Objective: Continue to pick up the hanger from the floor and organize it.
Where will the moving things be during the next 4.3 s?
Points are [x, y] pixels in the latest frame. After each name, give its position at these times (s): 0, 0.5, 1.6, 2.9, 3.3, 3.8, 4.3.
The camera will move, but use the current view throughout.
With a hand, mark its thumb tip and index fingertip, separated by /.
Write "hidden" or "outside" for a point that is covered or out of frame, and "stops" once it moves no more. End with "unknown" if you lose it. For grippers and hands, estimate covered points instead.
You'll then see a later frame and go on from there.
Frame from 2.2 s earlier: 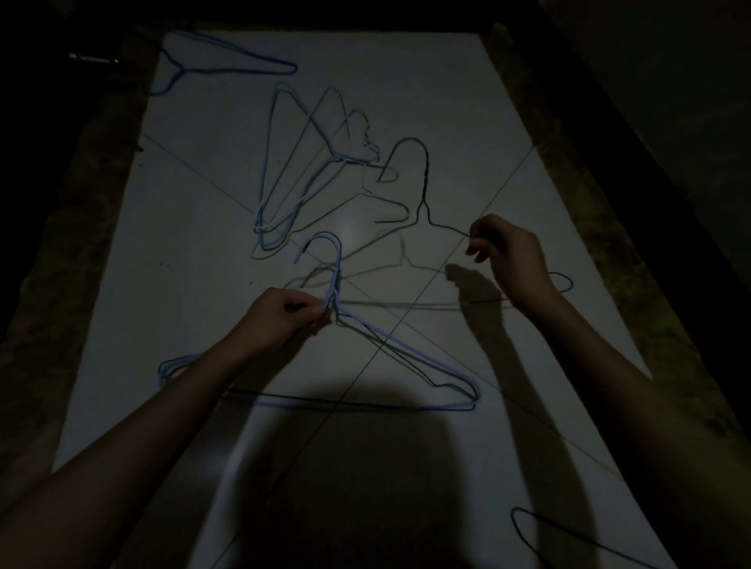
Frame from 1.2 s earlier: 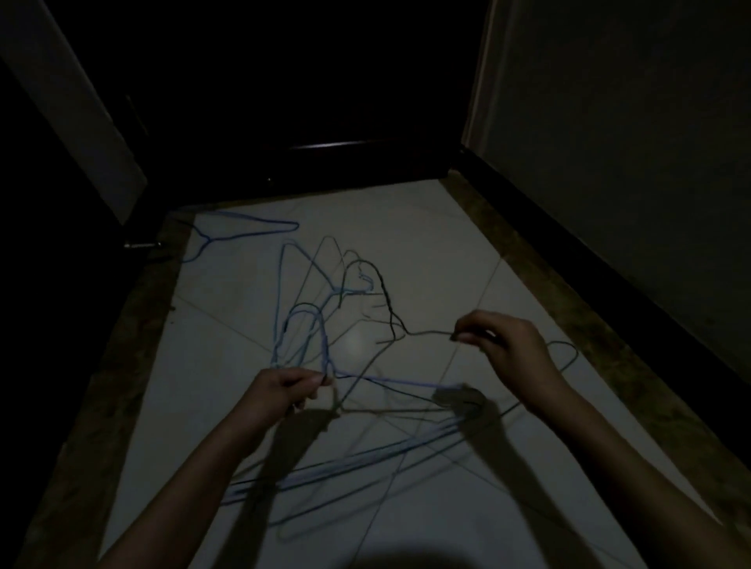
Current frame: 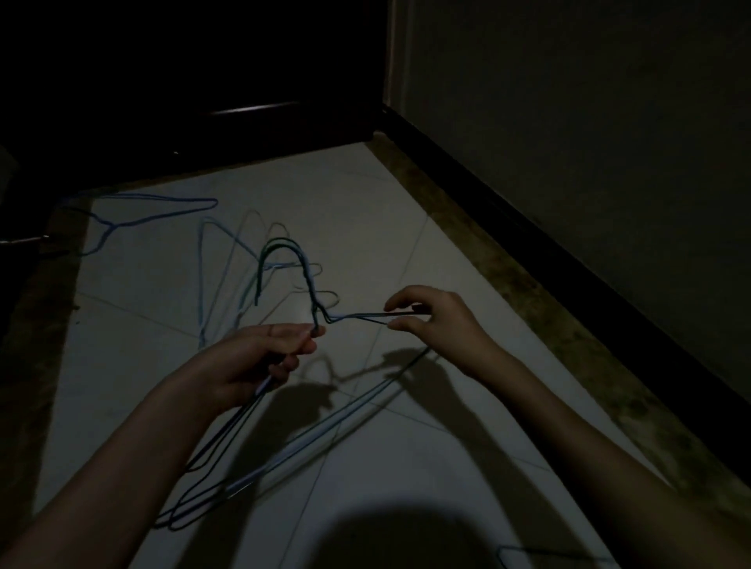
bunch of blue and green wire hangers: [307, 381] [413, 412] [226, 406] [231, 412] [216, 396] [265, 416] [269, 414]
dark wire hanger: [552, 560] [552, 560] [445, 433] [428, 436] [382, 437] [325, 410] [300, 403]
left hand: [308, 342]/[324, 337] [417, 367]/[433, 367] [220, 360]/[237, 352] [233, 357]/[244, 353] [228, 347]/[237, 347] [279, 374]/[286, 369] [283, 367]/[297, 364]
right hand: [390, 322]/[384, 312] [556, 523]/[558, 492] [389, 425]/[395, 411] [438, 475]/[430, 456] [417, 424]/[410, 425] [346, 378]/[341, 377] [319, 361]/[320, 354]

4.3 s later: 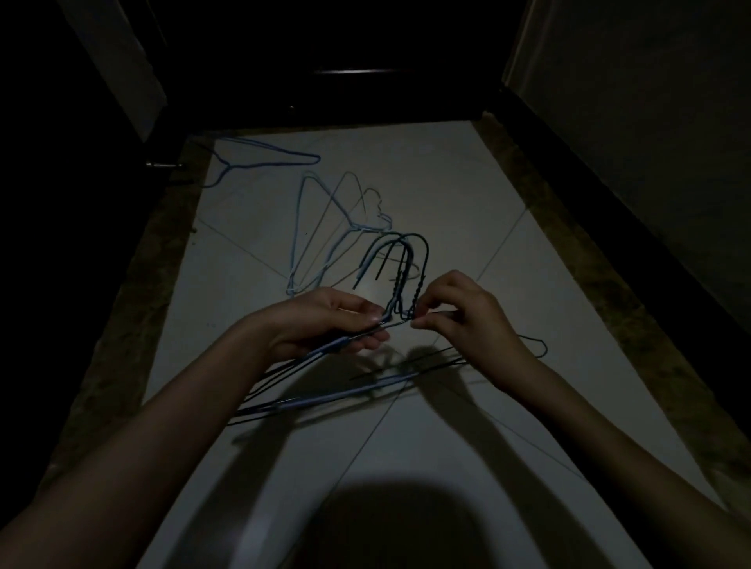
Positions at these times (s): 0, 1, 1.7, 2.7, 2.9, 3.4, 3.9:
bunch of blue and green wire hangers: [358, 358] [267, 313] [189, 272] [277, 305] [288, 310] [286, 315] [290, 316]
white wire hanger: [317, 231] [317, 231] [318, 235] [375, 335] [377, 345] stops
left hand: [378, 319]/[390, 320] [279, 284]/[288, 281] [193, 239]/[199, 231] [291, 266]/[294, 256] [302, 271]/[307, 263] [302, 277]/[305, 267] [304, 280]/[309, 273]
right hand: [411, 322]/[415, 316] [380, 272]/[386, 257] [302, 310]/[304, 275] [367, 417]/[357, 412] [362, 414]/[361, 435] [439, 333]/[437, 312] [437, 335]/[439, 328]

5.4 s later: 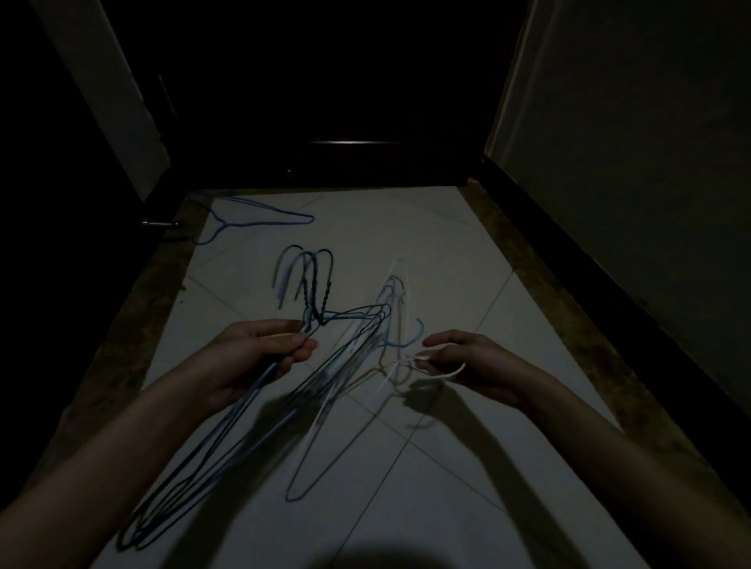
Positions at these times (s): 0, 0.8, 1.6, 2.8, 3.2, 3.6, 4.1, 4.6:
bunch of blue and green wire hangers: [285, 385] [304, 401] [270, 406] [280, 399] [275, 394] [245, 345] [237, 327] [229, 316]
white wire hanger: [358, 364] [338, 376] [302, 380] [333, 356] [340, 356] [336, 333] [342, 308] [381, 322]
light blue hanger: [356, 352] [336, 342] [320, 366] [334, 354] [342, 347] [345, 352] [380, 371] [380, 371]
left hand: [304, 339]/[307, 326] [329, 365]/[331, 353] [297, 368]/[299, 351] [299, 370]/[297, 345] [289, 363]/[293, 339] [260, 301]/[262, 277] [255, 279]/[262, 249] [260, 264]/[261, 228]
right hand: [434, 355]/[421, 347] [387, 346]/[376, 336] [355, 286]/[338, 267] [352, 310]/[350, 297] [367, 303]/[361, 287] [366, 272]/[360, 254] [381, 241]/[377, 226] [396, 233]/[393, 224]

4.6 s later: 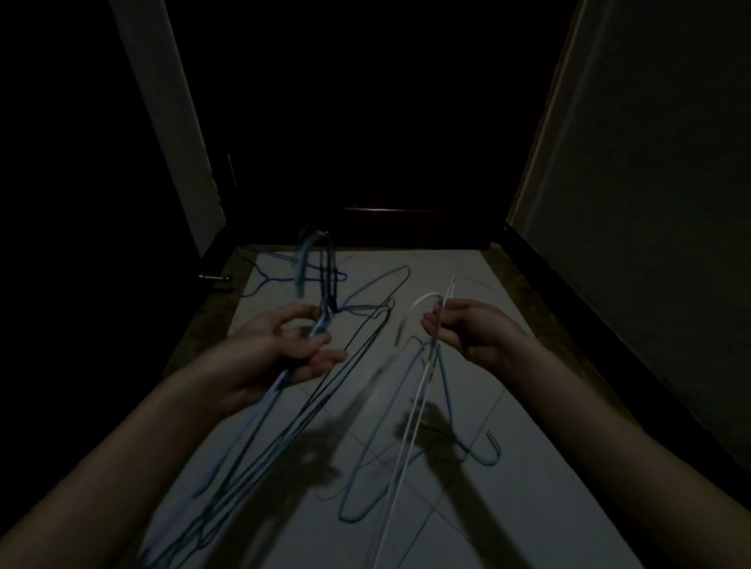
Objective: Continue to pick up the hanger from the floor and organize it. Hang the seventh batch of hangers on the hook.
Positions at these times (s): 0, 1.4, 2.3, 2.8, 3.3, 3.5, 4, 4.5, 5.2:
bunch of blue and green wire hangers: [299, 387] [328, 358] hidden hidden hidden hidden hidden hidden hidden
white wire hanger: [417, 393] [347, 361] hidden hidden hidden hidden hidden hidden hidden
left hand: [325, 344]/[329, 315] [357, 300]/[365, 269] unknown
right hand: [433, 316]/[429, 304] [388, 255]/[376, 267] unknown

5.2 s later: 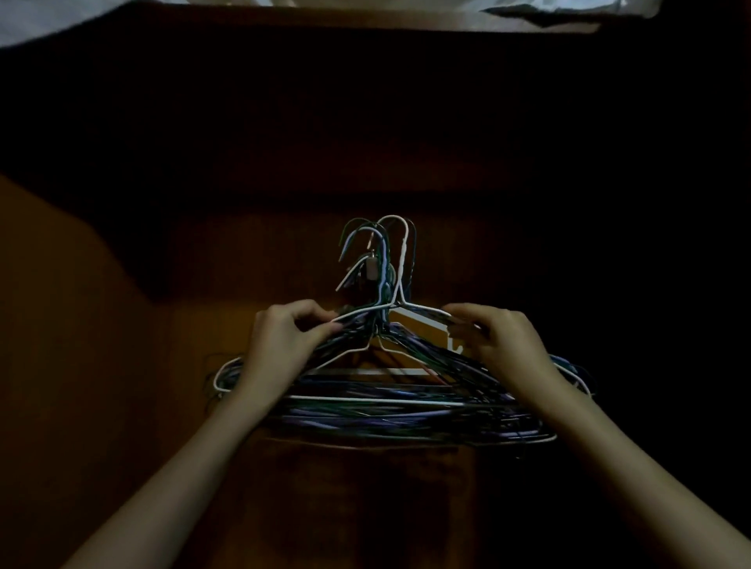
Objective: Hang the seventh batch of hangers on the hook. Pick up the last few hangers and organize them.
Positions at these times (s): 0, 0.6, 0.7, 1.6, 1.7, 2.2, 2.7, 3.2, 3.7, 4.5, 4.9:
bunch of blue and green wire hangers: [387, 358] [384, 363] [385, 364] [380, 382] [381, 382] [380, 388] [375, 383] [360, 372] [360, 372] hidden hidden
white wire hanger: [397, 354] [391, 354] [392, 349] [384, 379] [383, 382] [382, 387] [372, 383] [364, 371] [364, 371] hidden hidden
left hand: [342, 325]/[338, 323] [325, 328]/[335, 312] [326, 318]/[338, 305] [368, 311]/[355, 251] [393, 291]/[370, 214] [398, 293]/[391, 244] [386, 324]/[372, 264] [475, 454]/[465, 389] outside unknown
right hand: [455, 321]/[438, 303] [461, 336]/[429, 304] [463, 329]/[428, 300] [440, 349]/[427, 355] [442, 354]/[432, 358] [440, 364]/[434, 340] [441, 376]/[442, 327] [540, 497]/[541, 404] unknown

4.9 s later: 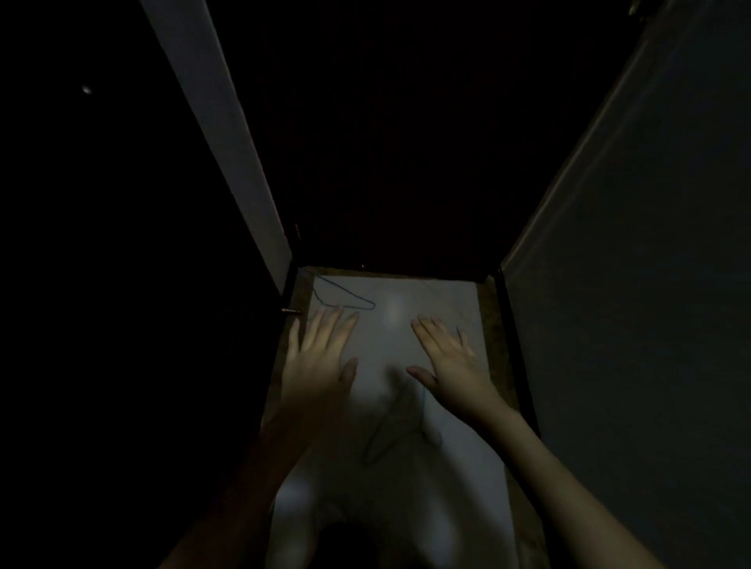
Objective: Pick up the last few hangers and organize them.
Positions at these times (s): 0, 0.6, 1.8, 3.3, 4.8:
light blue hanger: [402, 425] [402, 425] [405, 422] [374, 403] [347, 352]
thin pale pink wire hanger: hidden [393, 413] [393, 413] [388, 414] [395, 378]
left hand: [357, 360]/[351, 318] [385, 404]/[389, 381] [403, 447]/[400, 439] [371, 411]/[373, 407] [336, 348]/[341, 347]
right hand: [408, 359]/[415, 311] [423, 416]/[429, 390] [431, 447]/[439, 433] [421, 431]/[415, 424] [416, 346]/[404, 337]

